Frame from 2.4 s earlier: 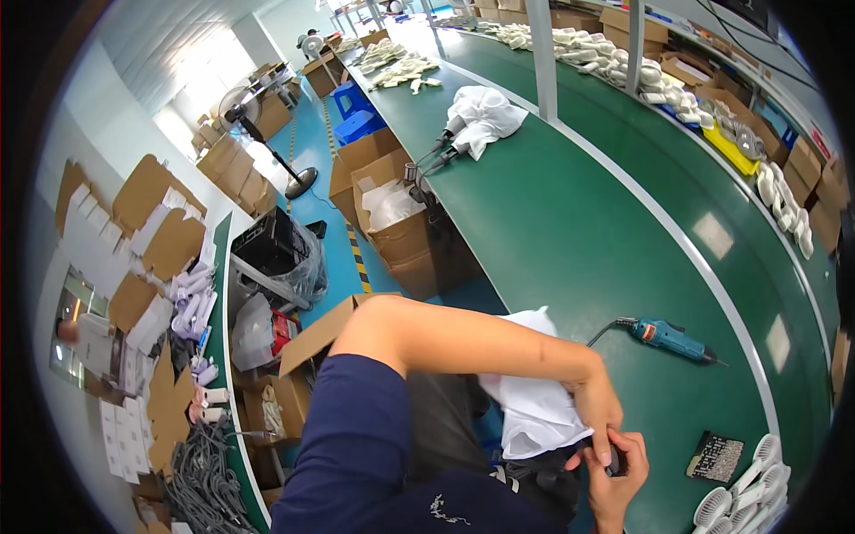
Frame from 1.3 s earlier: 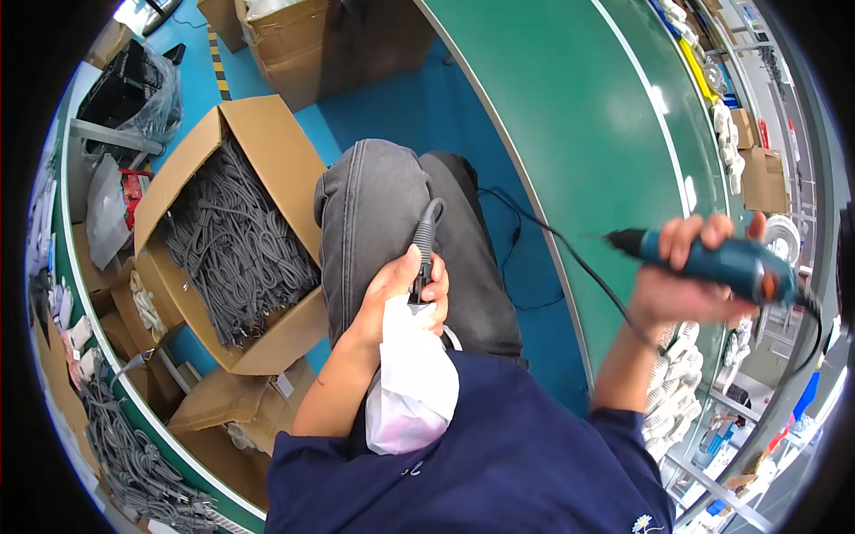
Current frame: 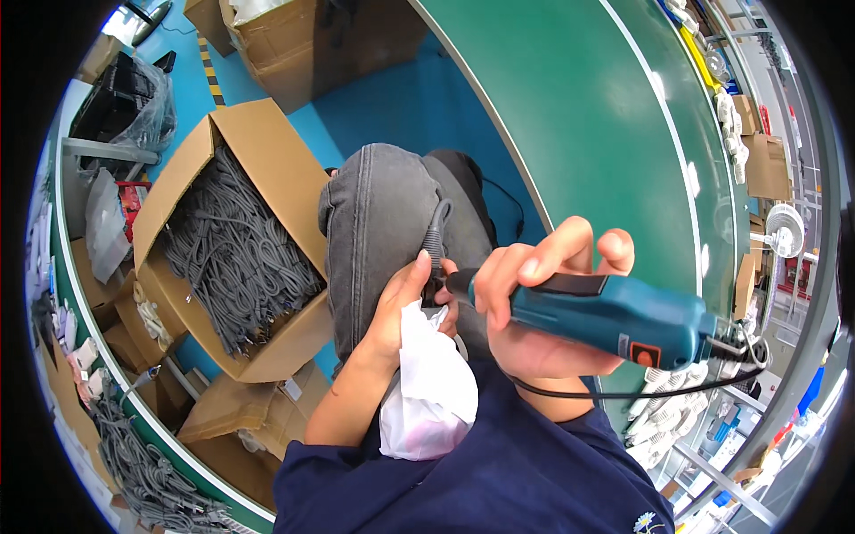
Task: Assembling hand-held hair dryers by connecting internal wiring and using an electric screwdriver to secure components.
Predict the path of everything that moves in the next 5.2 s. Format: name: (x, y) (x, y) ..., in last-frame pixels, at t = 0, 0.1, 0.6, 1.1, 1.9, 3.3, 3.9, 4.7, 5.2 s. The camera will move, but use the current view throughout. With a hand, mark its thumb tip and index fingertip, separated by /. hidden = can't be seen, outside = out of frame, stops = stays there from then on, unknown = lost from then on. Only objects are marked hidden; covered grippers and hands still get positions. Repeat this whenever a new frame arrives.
gray hair dryer wrapped in a white bag: (429, 374) (426, 374) (431, 377) (438, 355) (242, 476) (282, 446) (283, 450) (243, 482) outside
teal electric screwdriver: (594, 311) (595, 322) (637, 341) hidden hidden hidden hidden hidden hidden
left hand: (421, 252)/(453, 272) (420, 254)/(453, 273) (427, 257)/(457, 274) (453, 317)/(451, 299) (289, 464)/(274, 446) (312, 420)/(298, 412) (318, 428)/(300, 416) (316, 467)/(300, 459) outside
right hand: (638, 379)/(612, 244) (634, 390)/(610, 254) (686, 377)/(668, 287) (629, 179)/(657, 156) (429, 314)/(360, 274) (320, 408)/(281, 392) (316, 408)/(309, 391) (351, 466)/(306, 441) outside

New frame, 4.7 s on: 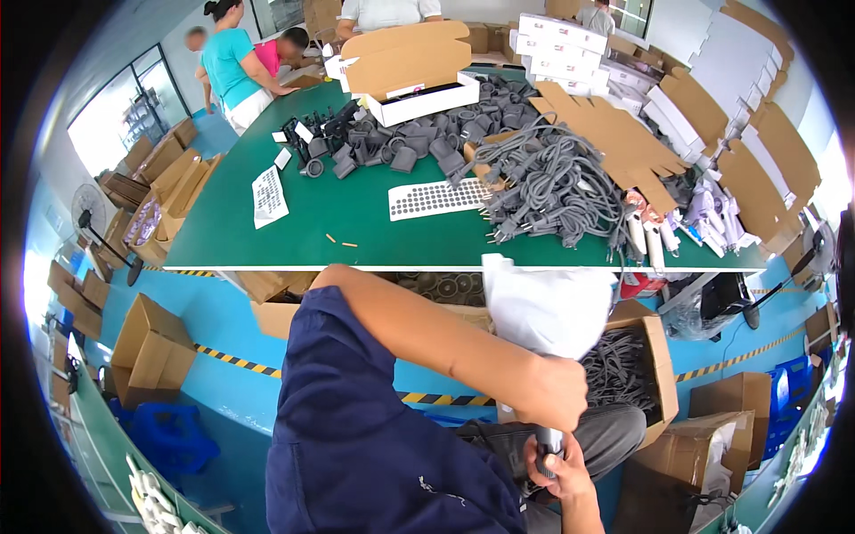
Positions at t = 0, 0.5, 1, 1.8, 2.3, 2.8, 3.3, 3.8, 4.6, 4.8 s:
gray hair dryer wrapped in a white bag: (548, 334) (607, 219) (375, 179) (397, 174) hidden hidden hidden hidden hidden hidden
bundled gray power cord: hidden hidden hidden hidden (685, 494) (685, 494) outside (509, 533) (498, 526) (499, 525)
left hand: (521, 414)/(535, 408) (522, 275)/(529, 249) (382, 203)/(385, 209) (396, 194)/(392, 196) (403, 149)/(388, 143) (481, 291)/(478, 260) (611, 481)/(626, 478) (663, 524)/outside outside outside
right hand: (535, 464)/(538, 420) (651, 304)/(593, 292) (507, 370)/(530, 344) (562, 443)/(555, 436) (676, 526)/(673, 521) outside outside outside unknown

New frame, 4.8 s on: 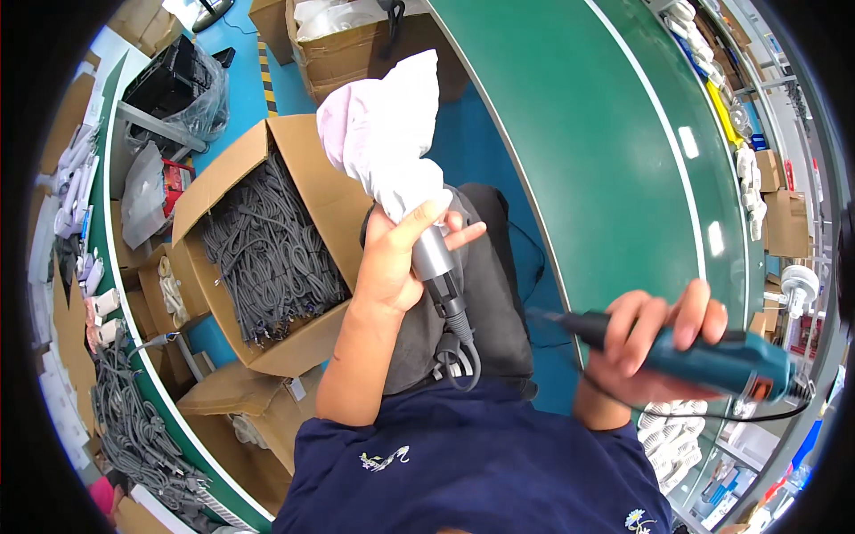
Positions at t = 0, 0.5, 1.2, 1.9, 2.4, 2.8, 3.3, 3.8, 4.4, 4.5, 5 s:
teal electric screwdriver: (684, 354) (613, 402) (583, 401) (602, 356) (642, 202) (660, 233) stops
gray and pink hair dryer wrapped in a white bag: (397, 163) (324, 210) (347, 209) (316, 219) (392, 195) (470, 140) (480, 168) (489, 195) (409, 210) (405, 207) (368, 233)
small black plastic cover: hidden hidden hidden hidden hidden hidden hidden hidden (643, 287) (642, 297) (623, 296)
bundled gray power cord: (457, 358) (450, 343) (449, 335) (446, 337) (399, 298) hidden hidden hidden (417, 304) (422, 305) (405, 336)
left hand: (436, 196)/(435, 188) (405, 205)/(405, 193) (409, 204)/(399, 195) (396, 210)/(385, 194) (329, 196)/(348, 206) (349, 168)/(361, 183) (475, 174)/(476, 179) (379, 192)/(381, 231) (336, 226)/(356, 245) (326, 224)/(347, 243) (329, 271)/(352, 260)
right hand: (732, 390)/(708, 329) (680, 455)/(652, 400) (598, 434)/(557, 367) (692, 403)/(587, 329) (628, 203)/(645, 207) (452, 263)/(481, 232) (372, 272)/(405, 260) (383, 313)/(409, 295) (624, 289)/(649, 290) (630, 296)/(651, 298) (399, 344)/(419, 282)

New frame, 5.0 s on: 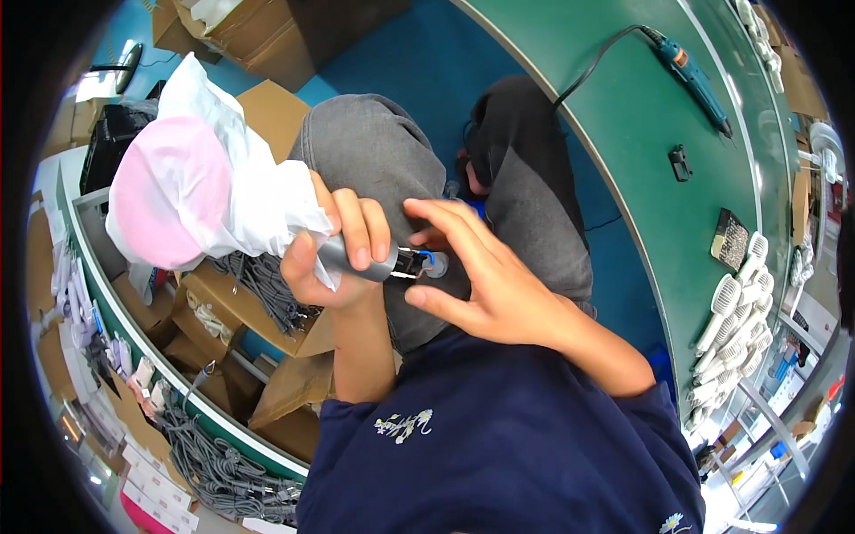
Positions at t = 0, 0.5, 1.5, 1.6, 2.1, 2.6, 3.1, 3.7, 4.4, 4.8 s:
gray and pink hair dryer wrapped in a white bag: (234, 200) (228, 259) (222, 252) (223, 248) (225, 244) (285, 152) (293, 127) (297, 89) (326, 183) (198, 276)
bundled gray power cord: (438, 264) (447, 224) (448, 212) (451, 207) (447, 208) (438, 209) (465, 256) hidden hidden (315, 128)
left hand: (296, 242)/(319, 216) (327, 285)/(337, 256) (314, 258)/(330, 239) (317, 257)/(332, 235) (323, 255)/(336, 233) (344, 153)/(307, 146) (352, 139)/(315, 132) (382, 125)/(291, 135) (502, 306)/(465, 259) (372, 356)/(320, 235)
right hand: (416, 291)/(416, 208) (425, 282)/(418, 249) (429, 265)/(430, 258) (430, 264)/(432, 257) (441, 291)/(426, 260) (438, 259)/(430, 247) (438, 248)/(432, 250) (468, 238)/(476, 242) (495, 158)/(450, 90) (437, 332)/(418, 283)

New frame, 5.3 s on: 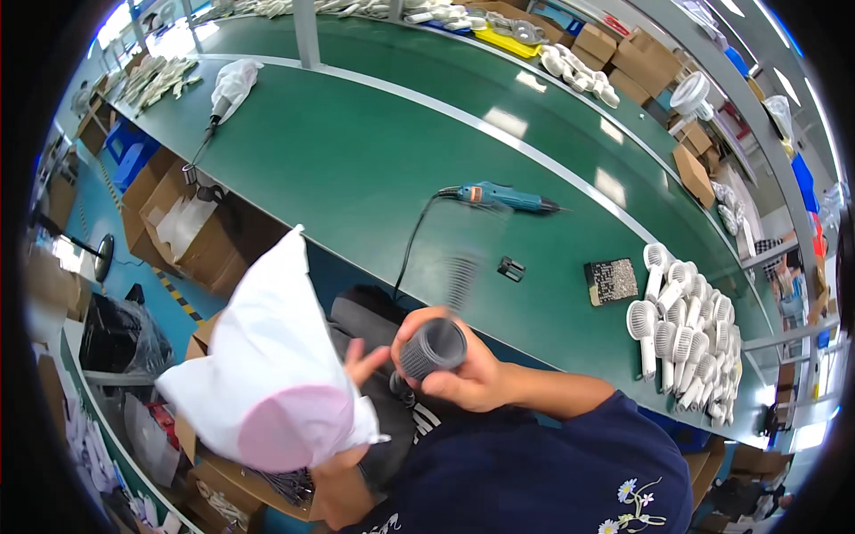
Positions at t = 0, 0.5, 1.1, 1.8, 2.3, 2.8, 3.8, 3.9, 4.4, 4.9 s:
gray and pink hair dryer wrapped in a white bag: (287, 387) (365, 339) (292, 366) hidden hidden hidden (265, 529) (258, 522) (256, 500) (274, 507)
gray ribbed handle end cap: (434, 347) (512, 255) (541, 212) hidden hidden (519, 238) stops
bundled gray power cord: (405, 390) (447, 358) (409, 380) outside outside outside outside outside outside outside
left hand: (384, 422)/(372, 358) (419, 386)/(416, 374) (340, 418)/(338, 386) unknown
right hand: (426, 394)/(398, 339) (536, 243)/(501, 216) (518, 215)/(525, 197) (436, 250)/(435, 233) (427, 239)/(405, 226) (225, 417)/(225, 409) (273, 407)/(259, 411) (269, 396)/(256, 398) (276, 404)/(262, 406) (195, 517)/(193, 499)

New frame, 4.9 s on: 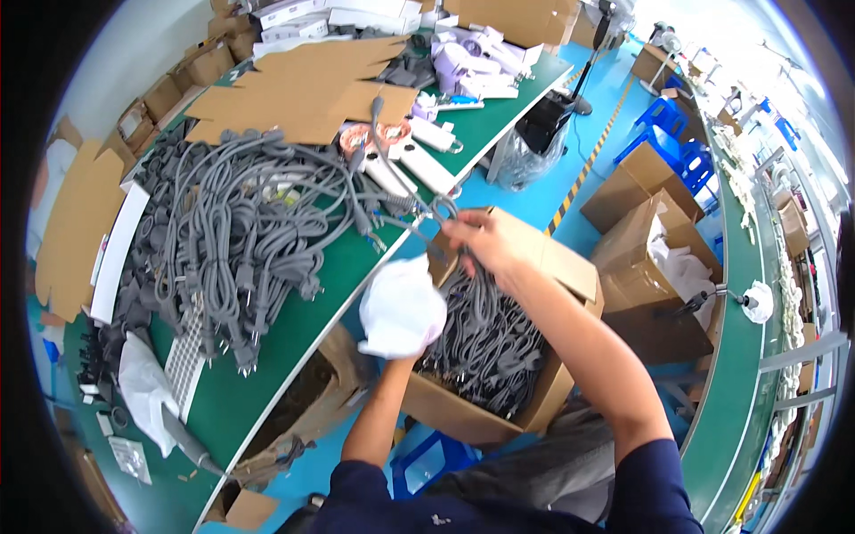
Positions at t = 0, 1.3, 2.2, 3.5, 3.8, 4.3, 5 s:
gray and pink hair dryer wrapped in a white bag: (402, 311) (159, 131) (745, 470) (753, 484) stops
bunch of white-bagged hair dryers: hidden hidden hidden hidden (746, 328) (723, 349) (737, 341)
left hand: (426, 306)/(419, 289) (194, 184)/(178, 171) (733, 489)/(738, 479) (689, 344)/(692, 299) (694, 286)/(708, 305) (677, 348)/(683, 329) (701, 324)/(707, 305)
right hand: (444, 225)/(453, 224) (628, 279)/(627, 219) outside (792, 376)/(768, 353) (771, 359)/(760, 337) (733, 364)/(725, 356) (746, 376)/(739, 382)

